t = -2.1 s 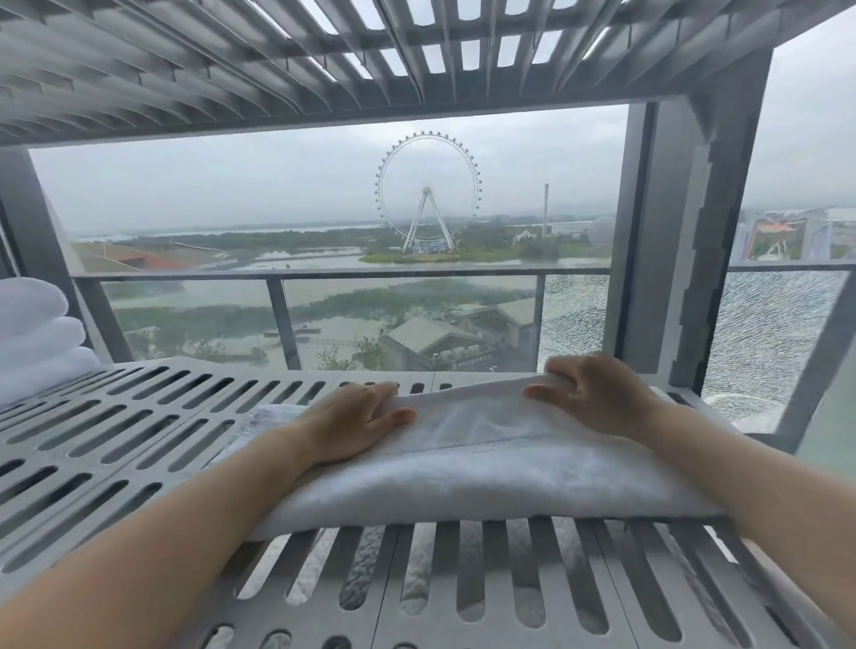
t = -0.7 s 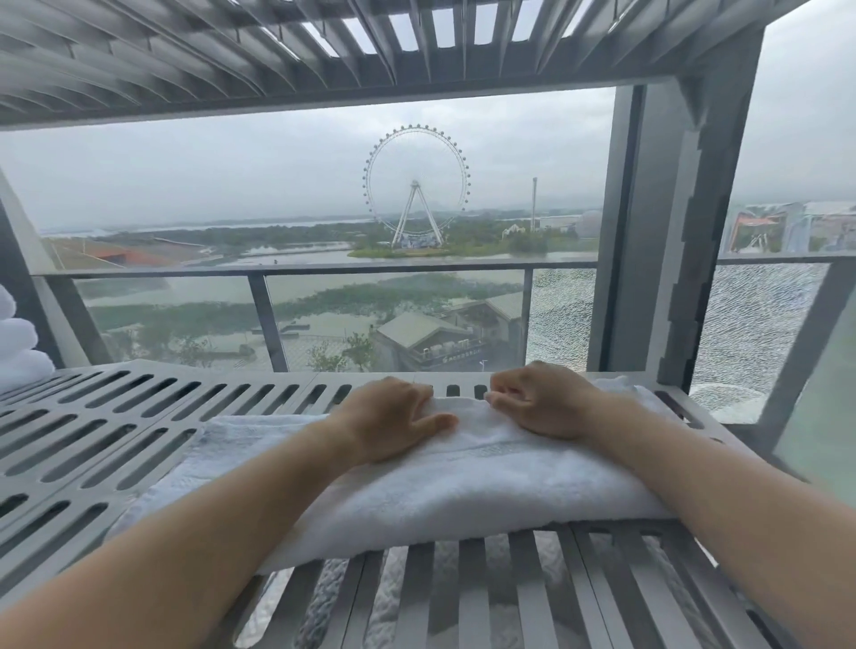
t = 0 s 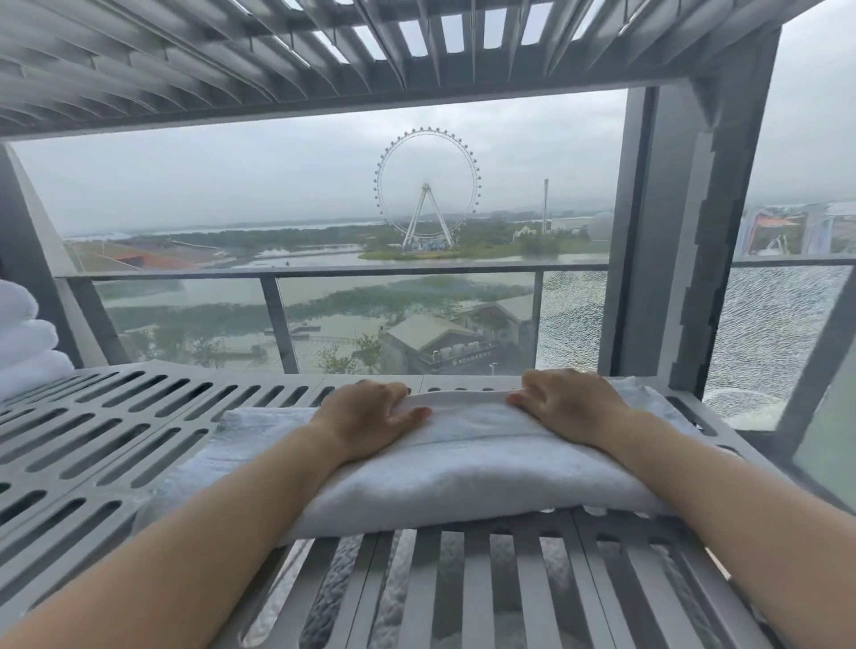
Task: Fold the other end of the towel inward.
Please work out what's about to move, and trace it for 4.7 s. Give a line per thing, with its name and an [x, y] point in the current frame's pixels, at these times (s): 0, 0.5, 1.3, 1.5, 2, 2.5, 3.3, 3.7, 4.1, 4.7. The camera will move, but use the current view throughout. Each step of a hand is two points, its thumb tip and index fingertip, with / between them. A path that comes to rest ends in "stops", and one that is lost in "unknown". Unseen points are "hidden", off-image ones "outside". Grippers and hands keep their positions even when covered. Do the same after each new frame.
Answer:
white towel: [448, 463] [451, 458] [453, 475] [434, 494] [451, 499] [458, 488] [477, 476] [467, 482] [442, 474] [435, 477]
left hand: [427, 406]/[396, 412] [380, 399]/[347, 416] [367, 415]/[341, 415] [358, 412]/[305, 427] [380, 416]/[389, 399] [383, 497]/[384, 438] [358, 466]/[356, 421] [268, 484]/[278, 435] [359, 490]/[382, 448] [537, 482]/[541, 439]
right hand: [507, 392]/[533, 401] [520, 384]/[548, 405] [444, 410]/[461, 418] [430, 416]/[468, 434] [413, 424]/[423, 425] [454, 510]/[425, 456] [368, 488]/[361, 446] [287, 494]/[290, 454] [363, 499]/[378, 484] [556, 473]/[535, 439]

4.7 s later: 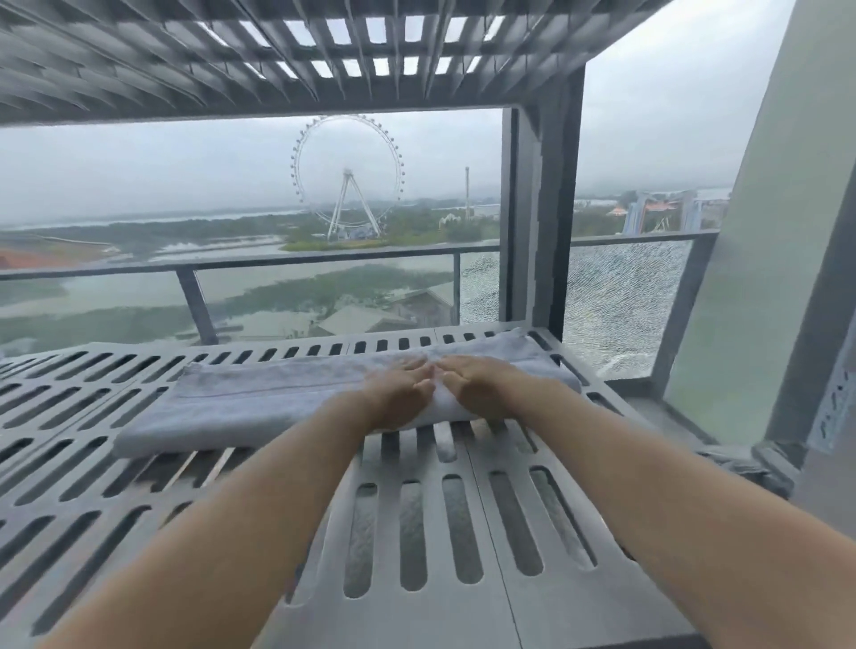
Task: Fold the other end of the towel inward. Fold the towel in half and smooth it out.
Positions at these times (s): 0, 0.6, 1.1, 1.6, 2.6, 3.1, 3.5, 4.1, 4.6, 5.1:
white towel: [361, 388] [342, 389] [344, 394] [373, 394] [357, 395] [354, 396] [357, 396] [357, 397] [357, 397] [279, 396]
left hand: [429, 380]/[434, 357] [441, 372]/[439, 347] [447, 381]/[424, 347] [386, 382]/[382, 354] [375, 393]/[362, 366] [376, 385]/[370, 363] [391, 390]/[394, 367] [389, 393]/[394, 369] [359, 388]/[360, 386] [232, 382]/[252, 383]
right hand: [440, 371]/[430, 357] [454, 355]/[445, 341] [438, 358]/[433, 337] [413, 377]/[403, 354] [513, 392]/[473, 374] [507, 358]/[491, 361] [514, 368]/[537, 352] [517, 376]/[546, 360] [469, 339]/[464, 288] [274, 408]/[258, 346]

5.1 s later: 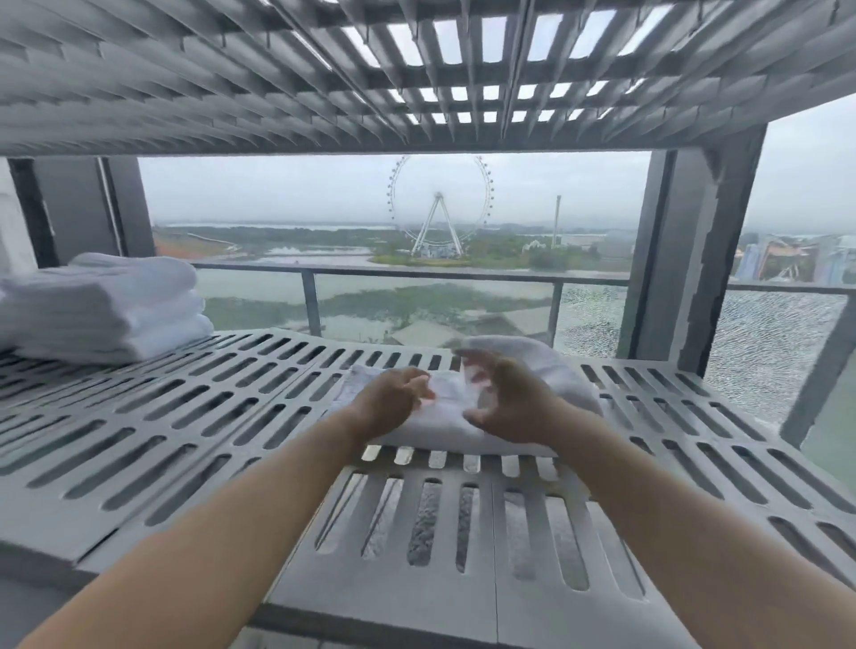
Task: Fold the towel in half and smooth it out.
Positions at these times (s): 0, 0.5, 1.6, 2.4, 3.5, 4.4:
white towel: [461, 399] [495, 405] [466, 395] [448, 398] stops
left hand: [422, 380]/[431, 383] [482, 407]/[477, 377] [409, 392]/[424, 375] [360, 417]/[394, 378] [363, 419]/[399, 387] [399, 424]/[436, 377]
right hand: [465, 408]/[452, 352] [537, 409]/[531, 392] [540, 419]/[512, 372] [530, 422]/[506, 395] [525, 426]/[507, 376] [509, 415]/[478, 378]

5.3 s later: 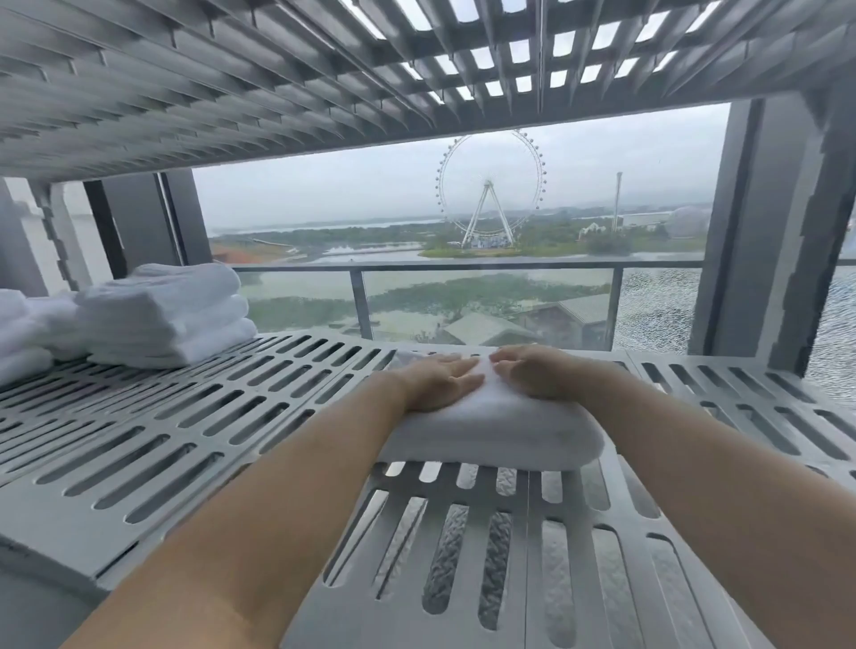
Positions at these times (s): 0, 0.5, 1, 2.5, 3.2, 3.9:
white towel: [488, 412] [487, 410] [473, 393] [491, 398] [488, 412] [487, 396]
left hand: [479, 377]/[474, 361] [466, 376]/[467, 359] [515, 449]/[512, 389] [470, 451]/[495, 389] [482, 371]/[484, 361] [458, 453]/[480, 392]
right hand: [493, 364]/[484, 364] [510, 356]/[499, 360] [534, 448]/[513, 392] [563, 427]/[525, 383] [481, 364]/[476, 364] [489, 453]/[486, 406]

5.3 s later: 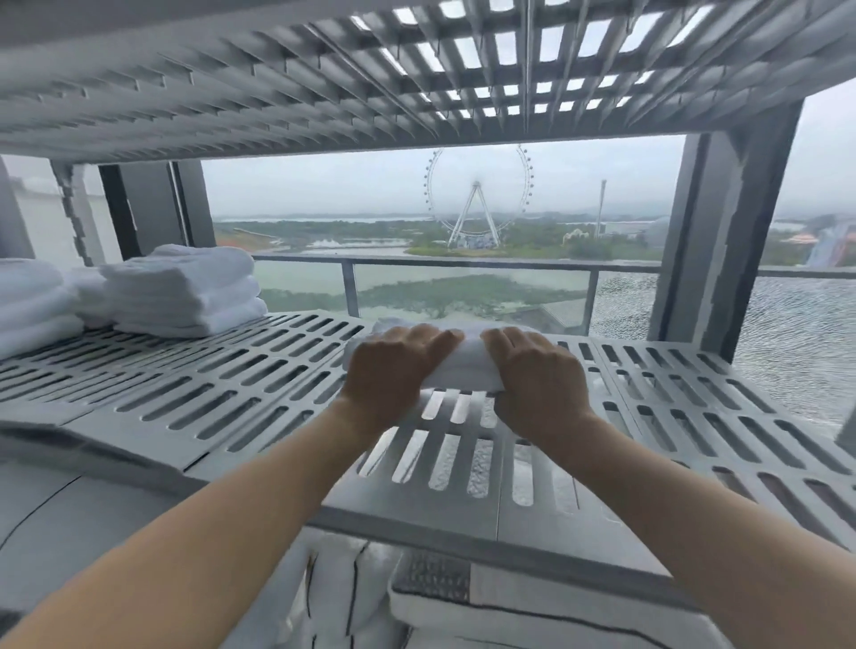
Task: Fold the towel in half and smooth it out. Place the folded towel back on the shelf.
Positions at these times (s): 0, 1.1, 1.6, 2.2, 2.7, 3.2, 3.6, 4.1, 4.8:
white towel: [461, 355] outside outside outside outside outside [24, 211] [76, 256] [59, 254]
left hand: [418, 362]/[452, 332] outside outside outside outside outside [1, 202]/[16, 188] [59, 260]/[77, 244] [42, 262]/[58, 247]
right hand: [510, 382]/[493, 346] outside outside outside outside outside [48, 218]/[44, 197] [78, 269]/[89, 252] [62, 269]/[72, 248]

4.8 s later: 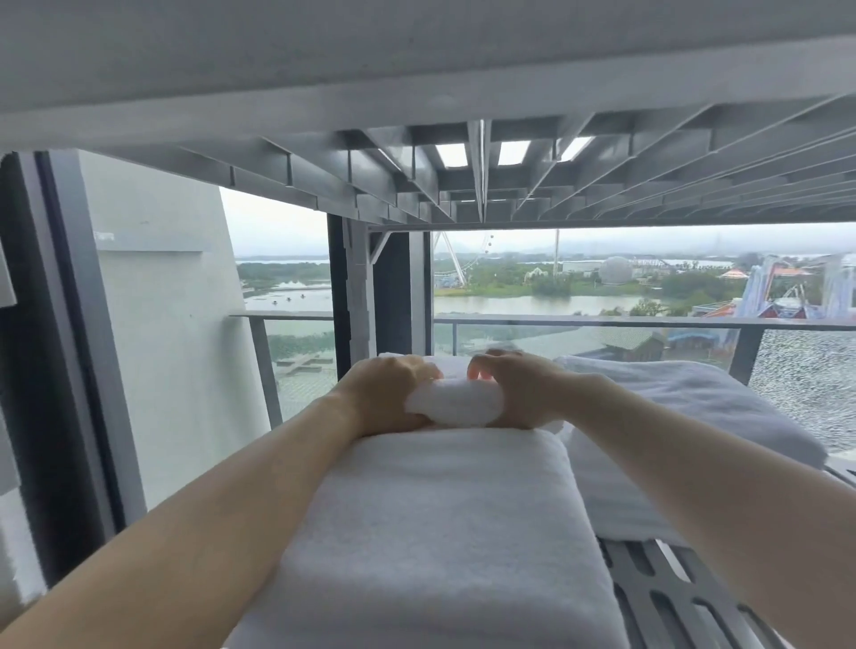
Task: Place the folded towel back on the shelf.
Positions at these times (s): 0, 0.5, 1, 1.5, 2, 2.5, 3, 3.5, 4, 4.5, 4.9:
white towel: [455, 392] [457, 394] [477, 393] [489, 396] [494, 401] [497, 393] [464, 398] [443, 392] [448, 391] [452, 392] [455, 397]
left hand: [436, 412]/[441, 378] [418, 415]/[445, 368] [463, 412]/[464, 376] [480, 423]/[489, 384] [471, 427]/[492, 384] [459, 413]/[482, 374] [407, 429]/[434, 380] [402, 447]/[428, 387] [412, 439]/[440, 377] [397, 431]/[430, 381] [412, 435]/[446, 381]
right hand: [479, 424]/[466, 379] [489, 415]/[463, 369] [505, 376]/[486, 373] [551, 436]/[507, 385] [545, 428]/[517, 388] [544, 418]/[524, 378] [516, 409]/[505, 386] [467, 451]/[443, 406] [474, 452]/[442, 382] [464, 440]/[449, 388] [479, 445]/[465, 387]

